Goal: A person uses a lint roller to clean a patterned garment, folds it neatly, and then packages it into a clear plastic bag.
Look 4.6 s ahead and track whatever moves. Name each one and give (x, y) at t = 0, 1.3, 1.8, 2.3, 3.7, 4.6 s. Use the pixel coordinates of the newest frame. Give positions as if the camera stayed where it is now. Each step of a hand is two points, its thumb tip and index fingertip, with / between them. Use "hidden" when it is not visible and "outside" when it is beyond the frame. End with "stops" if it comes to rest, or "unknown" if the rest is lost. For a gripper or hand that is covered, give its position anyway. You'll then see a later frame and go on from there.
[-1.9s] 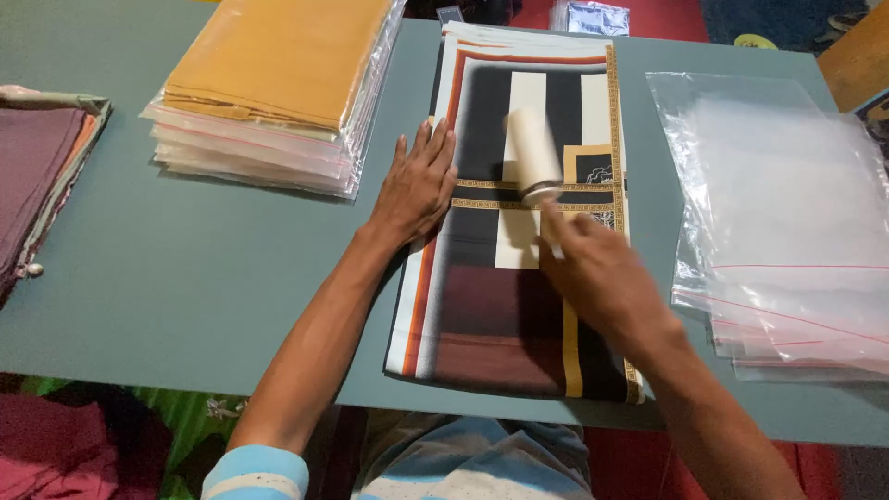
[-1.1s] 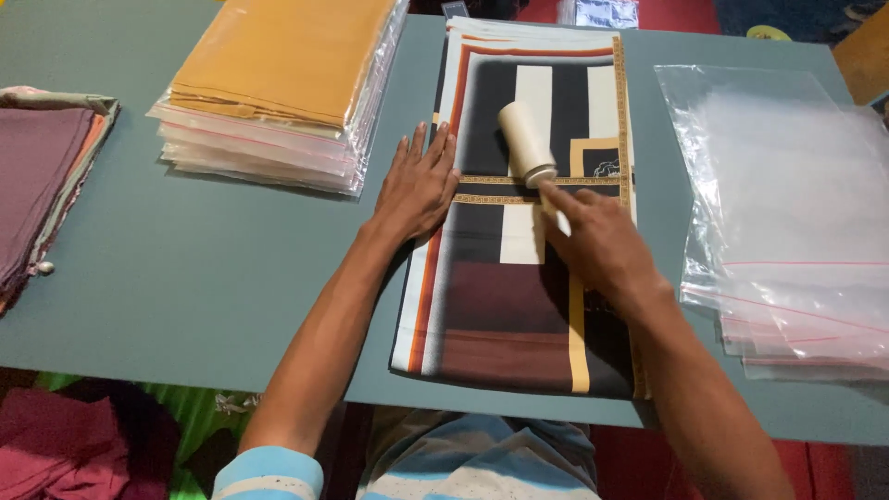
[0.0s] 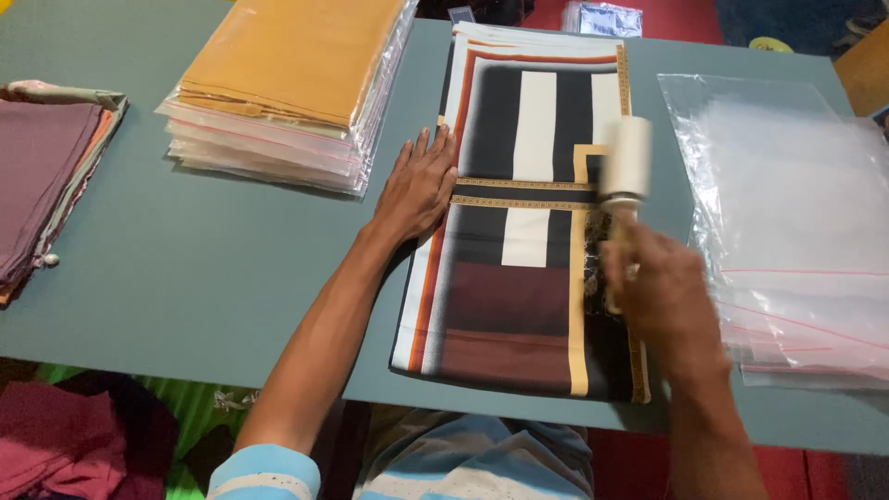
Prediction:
white lint roller: (625, 181) (485, 277) (572, 161) (560, 172) (583, 148) (562, 183)
black, white and maroon patterned scarf: (526, 212) (526, 212) (526, 212) (526, 212) (532, 220) (528, 238)
left hand: (453, 171)/(455, 137) (416, 168)/(439, 128) (455, 180)/(458, 151) (448, 173)/(452, 145) (562, 381)/(593, 308) (543, 258)/(527, 194)
right hand: (606, 250)/(614, 212) (564, 278)/(528, 271) (596, 215)/(598, 199) (592, 226)/(593, 207) (608, 210)/(614, 193) (597, 222)/(593, 201)

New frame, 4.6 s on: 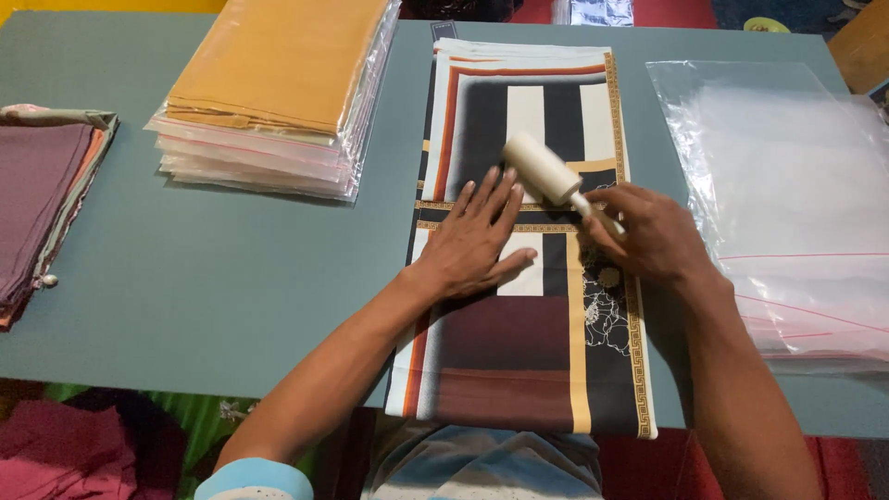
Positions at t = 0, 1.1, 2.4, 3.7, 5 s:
white lint roller: (553, 179) (502, 174) (551, 170) (541, 207) (479, 208)
black, white and maroon patterned scarf: (522, 236) (520, 237) (520, 237) (520, 256) (516, 268)
left hand: (538, 256)/(519, 192) (518, 245)/(516, 217) (520, 247)/(522, 217) (562, 417)/(597, 332) (408, 147)/(417, 124)
right hand: (590, 217)/(586, 196) (549, 212)/(536, 188) (580, 219)/(581, 201) (593, 240)/(579, 222) (534, 234)/(518, 219)

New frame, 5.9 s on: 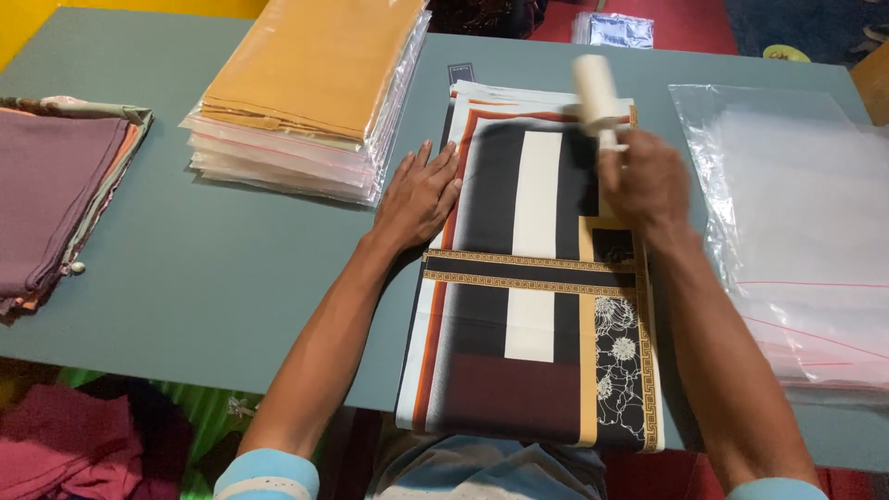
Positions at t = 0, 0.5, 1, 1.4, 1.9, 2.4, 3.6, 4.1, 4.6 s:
white lint roller: (600, 108) (569, 107) (582, 117) (612, 137) (597, 152) (625, 151) (582, 101) (550, 202) (662, 203)
black, white and maroon patterned scarf: (533, 281) (533, 281) (533, 281) (533, 281) (533, 281) (533, 282) (537, 225) stops
left hand: (459, 184)/(459, 159) (458, 187)/(457, 160) (458, 186)/(456, 158) (459, 184)/(456, 158) (456, 184)/(457, 155) (462, 188)/(472, 154) (549, 203)/(532, 151) (481, 225)/(463, 173) (481, 229)/(460, 168)
right hand: (606, 152)/(615, 142) (579, 139)/(586, 142) (590, 156)/(596, 152) (628, 169)/(634, 167) (622, 194)/(628, 183) (640, 199)/(649, 197) (605, 137)/(604, 143) (582, 250)/(581, 243) (660, 239)/(670, 228)

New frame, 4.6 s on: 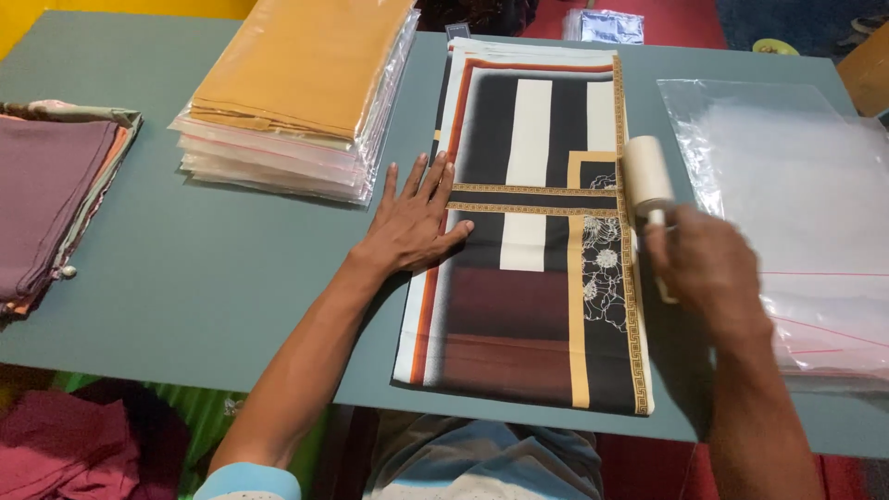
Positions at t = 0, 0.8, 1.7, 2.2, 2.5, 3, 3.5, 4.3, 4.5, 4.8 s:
white lint roller: (650, 194) (748, 205) (749, 207) (749, 207) (749, 207) (749, 207) (749, 207) (749, 207) (750, 206) (750, 190)
black, white and maroon patterned scarf: (526, 222) (526, 222) (525, 224) (529, 198) (527, 196) (528, 187) stops
left hand: (472, 225)/(451, 165) (471, 225)/(450, 165) (432, 402)/(436, 377) (448, 242)/(444, 247) (444, 235)/(446, 236) (447, 206)/(446, 200) (445, 209)/(436, 208) (447, 213)/(443, 195) (407, 291)/(393, 303) (324, 470)/(323, 484)
right hand: (650, 231)/(659, 220) (736, 215)/(774, 246) (616, 415)/(605, 400) (624, 276)/(629, 248) (635, 280)/(638, 237) (632, 246)/(637, 213) (631, 252)/(633, 223) (738, 221)/(770, 217) (730, 242)/(766, 244) (735, 238)/(750, 242)

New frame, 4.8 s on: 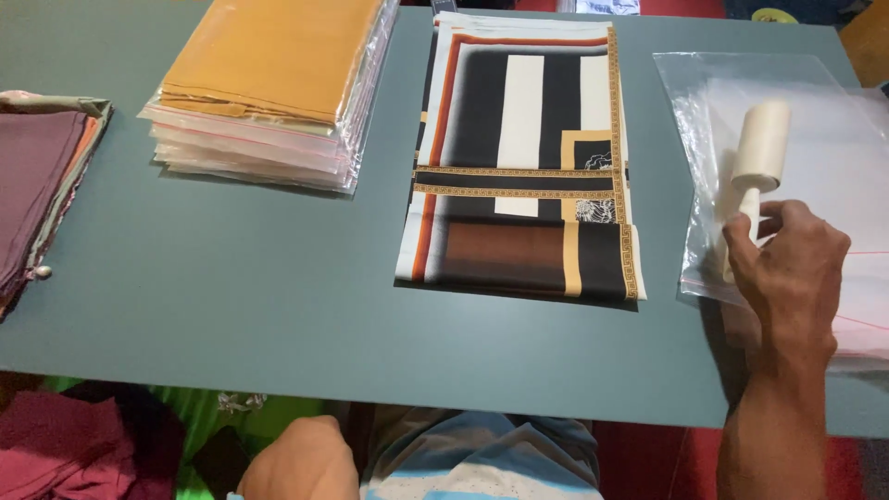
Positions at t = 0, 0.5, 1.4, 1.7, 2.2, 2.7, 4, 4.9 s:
white lint roller: (757, 169) (569, 217) (591, 232) (507, 282) (547, 256) (623, 253) (566, 270) (771, 200)
left hand: (322, 465)/(321, 477) (454, 261)/(463, 253) (429, 249)/(431, 197) (425, 253)/(428, 200) (425, 252)/(428, 200) (423, 253)/(425, 202) (426, 256)/(424, 204) (463, 301)/(466, 256)
right hand: (739, 219)/(753, 222) (572, 304)/(585, 272) (584, 320)/(594, 279) (520, 370)/(520, 311) (551, 341)/(551, 286) (615, 326)/(631, 284) (568, 349)/(573, 300) (739, 235)/(804, 219)

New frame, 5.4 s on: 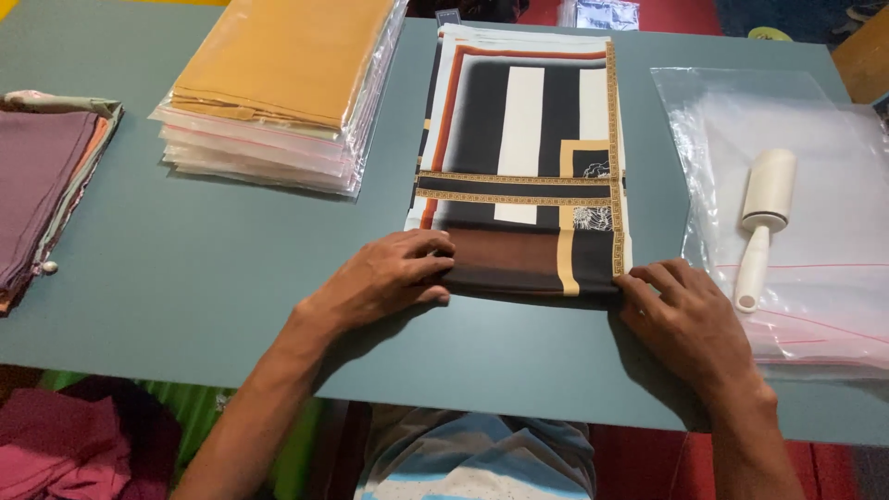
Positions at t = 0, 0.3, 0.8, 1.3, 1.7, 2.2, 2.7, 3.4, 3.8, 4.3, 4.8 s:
black, white and maroon patterned scarf: (520, 174) (520, 175) (531, 282) (531, 241) (528, 238) (526, 239) (527, 232) (527, 232) (525, 229) (529, 197) (533, 201)
left hand: (449, 296)/(447, 265) (422, 279)/(426, 271) (426, 237)/(406, 253) (449, 142)/(451, 147) (444, 143)/(443, 144) (433, 140)/(436, 116) (511, 215)/(504, 160) (476, 187)/(466, 148) (506, 238)/(488, 186) (519, 215)/(489, 164) (459, 193)/(448, 154)
right hand: (629, 302)/(621, 278) (625, 312)/(611, 288) (672, 266)/(672, 272) (637, 164)/(637, 146) (629, 165)/(635, 148) (622, 158)/(637, 151) (474, 205)/(489, 160) (542, 183)/(559, 153) (518, 239)/(537, 195) (531, 220)/(541, 178) (730, 242)/(756, 271)

